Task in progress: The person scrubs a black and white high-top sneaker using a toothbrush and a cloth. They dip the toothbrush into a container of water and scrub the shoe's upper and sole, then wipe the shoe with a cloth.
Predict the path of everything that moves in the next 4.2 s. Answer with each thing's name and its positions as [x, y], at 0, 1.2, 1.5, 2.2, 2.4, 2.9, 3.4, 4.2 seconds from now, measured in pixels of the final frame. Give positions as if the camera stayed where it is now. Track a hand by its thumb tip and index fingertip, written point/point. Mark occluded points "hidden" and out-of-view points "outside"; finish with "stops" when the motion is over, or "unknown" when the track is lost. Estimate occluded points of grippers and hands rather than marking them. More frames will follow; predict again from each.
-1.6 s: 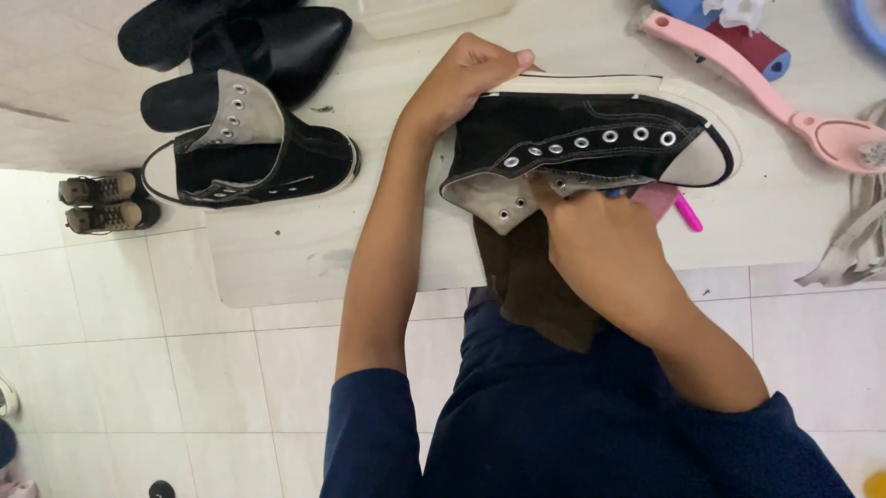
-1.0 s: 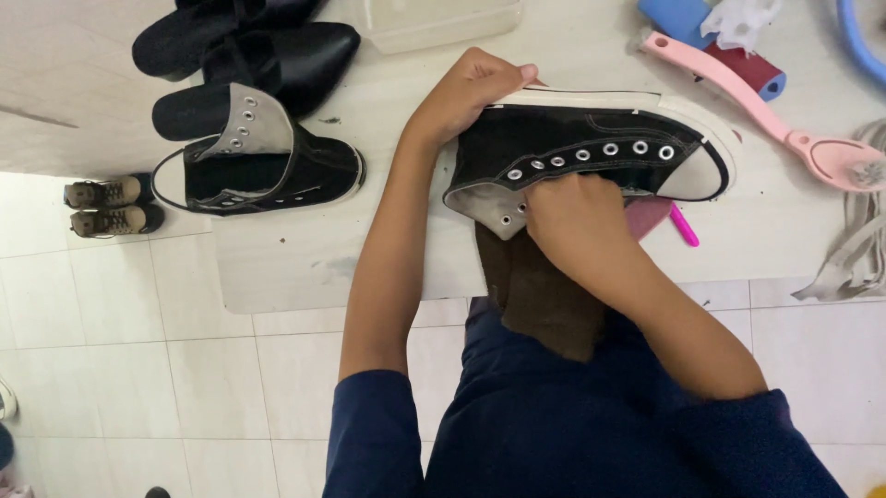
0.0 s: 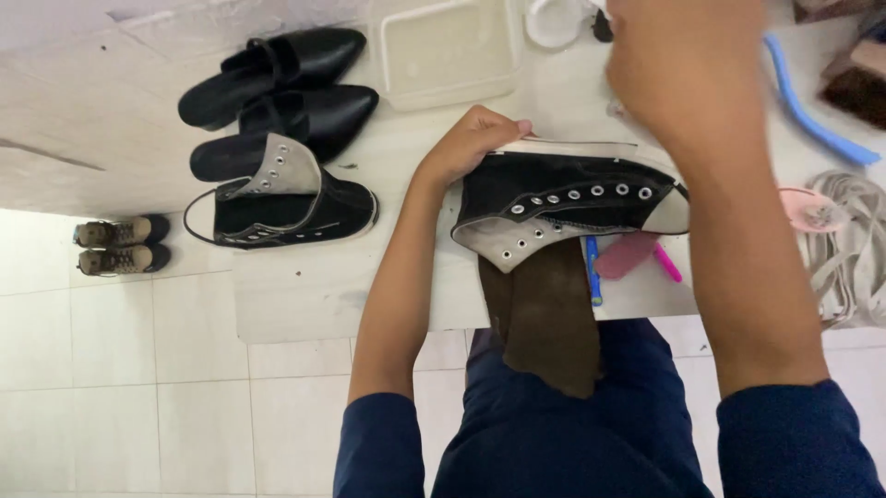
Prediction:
black and white high-top sneaker: [565, 194] [576, 198] [587, 201] [584, 194] [587, 193] [582, 192] stops
left hand: [530, 127]/[530, 156] [536, 130]/[549, 134] [508, 282]/[567, 152] [550, 187]/[559, 150] [552, 189]/[561, 149] [544, 186]/[560, 149] [541, 183]/[558, 149] [538, 180]/[560, 146]
right hand: [664, 49]/[650, 41] [544, 246]/[547, 254] [547, 243]/[555, 256] [560, 235]/[559, 247] [544, 245]/[551, 252] [544, 253]/[552, 256] [562, 237]/[543, 218] [560, 256]/[551, 228]

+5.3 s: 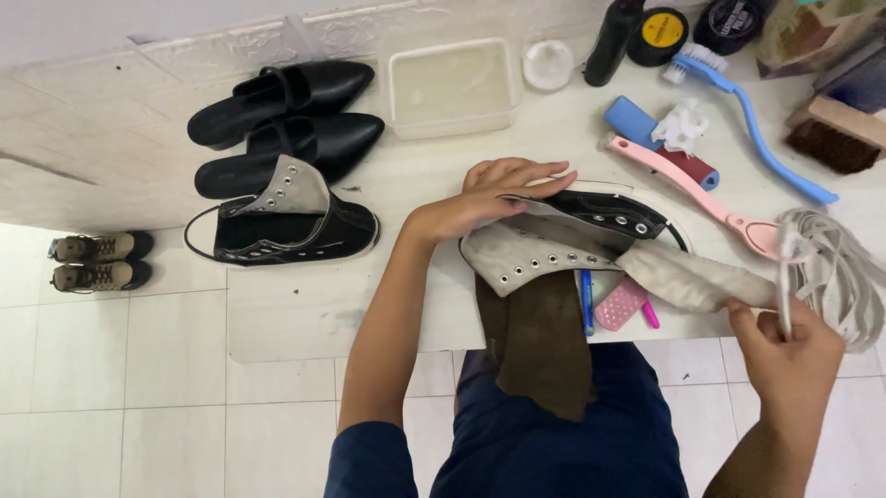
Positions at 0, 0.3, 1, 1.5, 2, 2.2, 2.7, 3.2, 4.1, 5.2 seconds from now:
black and white high-top sneaker: [574, 232] [579, 235] [572, 240] [590, 240] [587, 237] [588, 239] [587, 239] [590, 237] [594, 245] [588, 240]
white toothbrush: [785, 288] [755, 210] [559, 46] [558, 257] [532, 245] [532, 243] [531, 237] [526, 241] [503, 238] hidden
left hand: [521, 202]/[572, 182] [518, 207]/[568, 174] [529, 208]/[577, 181] [538, 214]/[576, 185] [537, 216]/[571, 194] [540, 220]/[575, 182] [542, 222]/[571, 177] [543, 215]/[579, 176] stops
right hand: [736, 305]/[766, 342] [795, 268]/[808, 232] [600, 60]/[591, 43] [597, 289]/[574, 265] [569, 278]/[561, 278] [558, 271]/[566, 277] [568, 278]/[579, 284] [553, 262]/[541, 257] [518, 292]/[518, 290] [536, 281]/[539, 295]

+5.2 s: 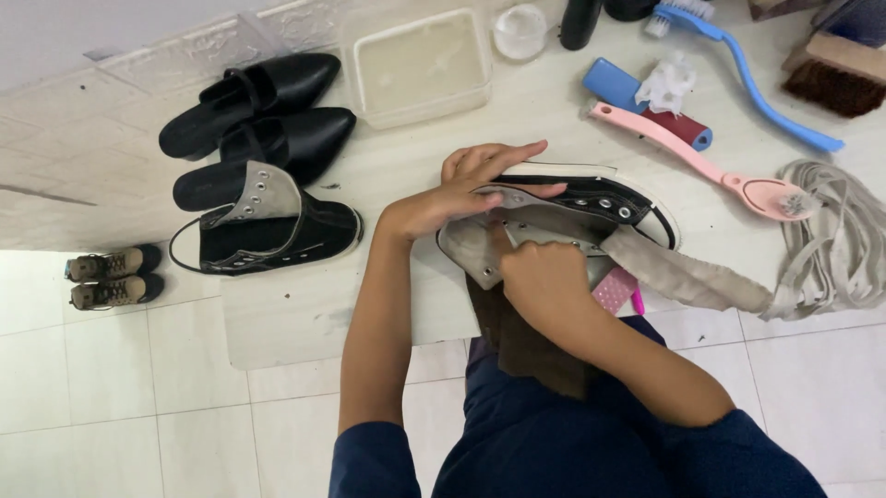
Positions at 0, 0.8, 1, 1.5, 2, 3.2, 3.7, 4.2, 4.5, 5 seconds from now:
white toothbrush: hidden [506, 216] hidden hidden hidden [465, 231] [490, 227] stops
right hand: [518, 265]/[522, 279] [543, 253]/[519, 227] [523, 242]/[500, 218] [529, 238]/[509, 215] [532, 259]/[526, 251] [495, 284]/[471, 235] [512, 280]/[514, 294] [514, 256]/[522, 262] [518, 278]/[507, 252] [518, 271]/[531, 291]

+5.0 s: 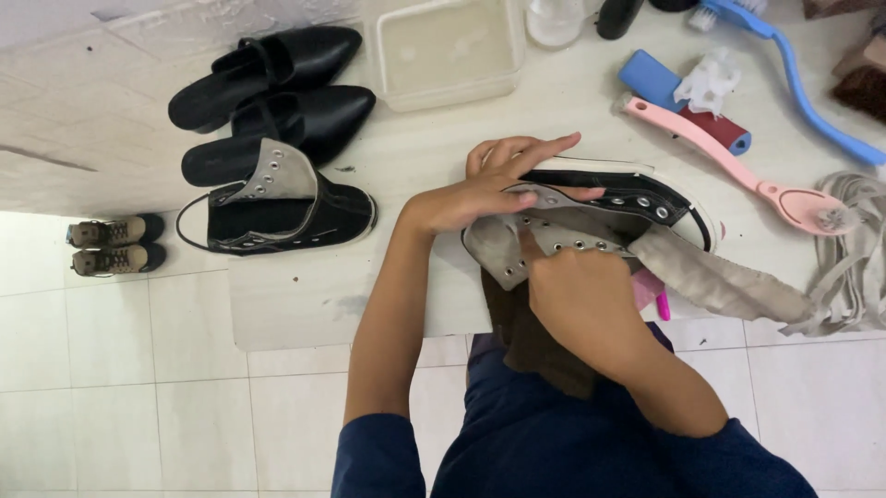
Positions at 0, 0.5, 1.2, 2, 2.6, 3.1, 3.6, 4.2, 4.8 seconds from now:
black and white high-top sneaker: [588, 220] [585, 218] [585, 218] [588, 226] [608, 186] [597, 216] [517, 218] [523, 173] [511, 158]
white toothbrush: [519, 225] [518, 229] [516, 233] [604, 274] [789, 273] [853, 227] [723, 190] outside outside
left hand: [540, 201]/[576, 137] [535, 198]/[572, 136] [538, 200]/[572, 136] [533, 201]/[575, 145] [488, 141]/[554, 122] [434, 149]/[548, 140] [485, 146]/[512, 137] [457, 130]/[505, 129] [447, 153]/[496, 137]
right hand: [543, 271]/[555, 293] [538, 258]/[533, 250] [542, 279]/[532, 249] [646, 323]/[628, 283] [786, 314]/[805, 281] [719, 219]/[773, 237] [594, 225]/[633, 169] [611, 49]/[648, 55] outside/[709, 1]

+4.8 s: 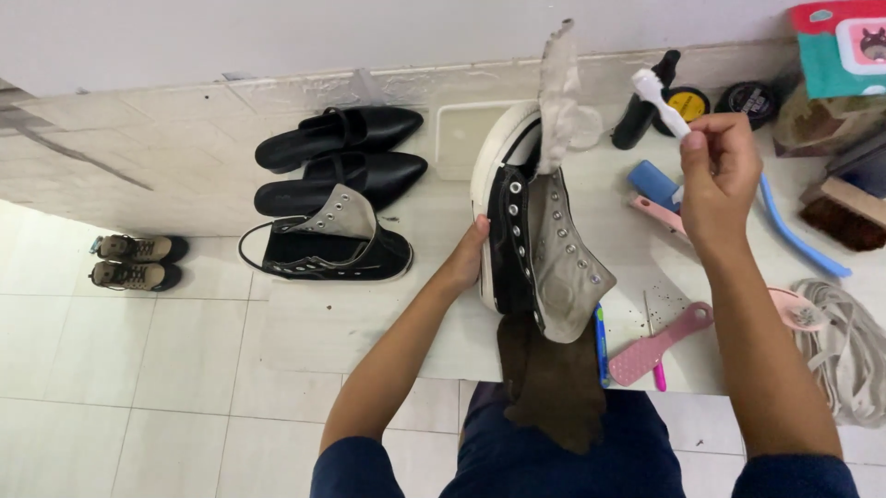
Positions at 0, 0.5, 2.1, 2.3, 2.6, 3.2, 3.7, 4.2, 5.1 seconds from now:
black and white high-top sneaker: [533, 228] [520, 241] [490, 252] [477, 291] [477, 312] [468, 332] [481, 292] [488, 291] [565, 298]
white toothbrush: [678, 125] [647, 129] [650, 218] [638, 229] [639, 227] [647, 224] [657, 211] [619, 253] [632, 197]
left hand: [482, 217]/[522, 211] [500, 205]/[525, 203] [448, 223]/[476, 248] [515, 224]/[513, 230] [514, 201]/[512, 203] [463, 195]/[461, 185] [480, 178]/[470, 149] [461, 263]/[440, 242] [529, 287]/[525, 292]
right hand: [694, 132]/[692, 135] [676, 131]/[673, 126] [643, 204]/[667, 212] [630, 214]/[659, 221] [632, 214]/[665, 223] [636, 214]/[670, 218] [631, 248]/[615, 244] [591, 281]/[615, 279] [603, 240]/[602, 224]

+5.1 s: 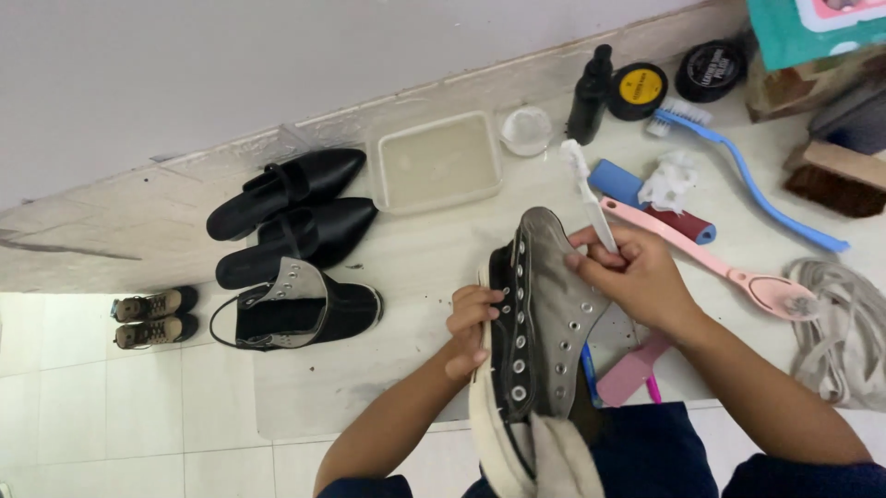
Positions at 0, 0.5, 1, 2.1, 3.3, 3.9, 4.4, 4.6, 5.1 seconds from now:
black and white high-top sneaker: [537, 346] [549, 359] [535, 338] [518, 353] [501, 355] [509, 351] [518, 359] [526, 354] [531, 356]
white toothbrush: [595, 214] [548, 242] [520, 165] [637, 324] [533, 122] [589, 179] [539, 260] [547, 249] [533, 255]
small dusty-pink brush: [638, 365] [638, 365] hidden [644, 306] [547, 222] stops
blue and green toothbrush: [588, 371] [588, 371] [588, 371] [629, 314] [582, 246] stops
left hand: [494, 345]/[489, 354] [501, 401]/[449, 329] [421, 251]/[496, 241] [419, 291]/[460, 295] [412, 275]/[483, 261] [458, 265]/[492, 266] [483, 269]/[509, 287] [487, 269]/[509, 294] [490, 265]/[495, 307]
right hand: [572, 267]/[569, 249] [535, 267]/[527, 258] [531, 183]/[533, 159] [627, 347]/[667, 339] [533, 120]/[537, 116] [607, 158]/[601, 167] [533, 253]/[540, 252] [528, 252]/[535, 249] [517, 254]/[520, 260]

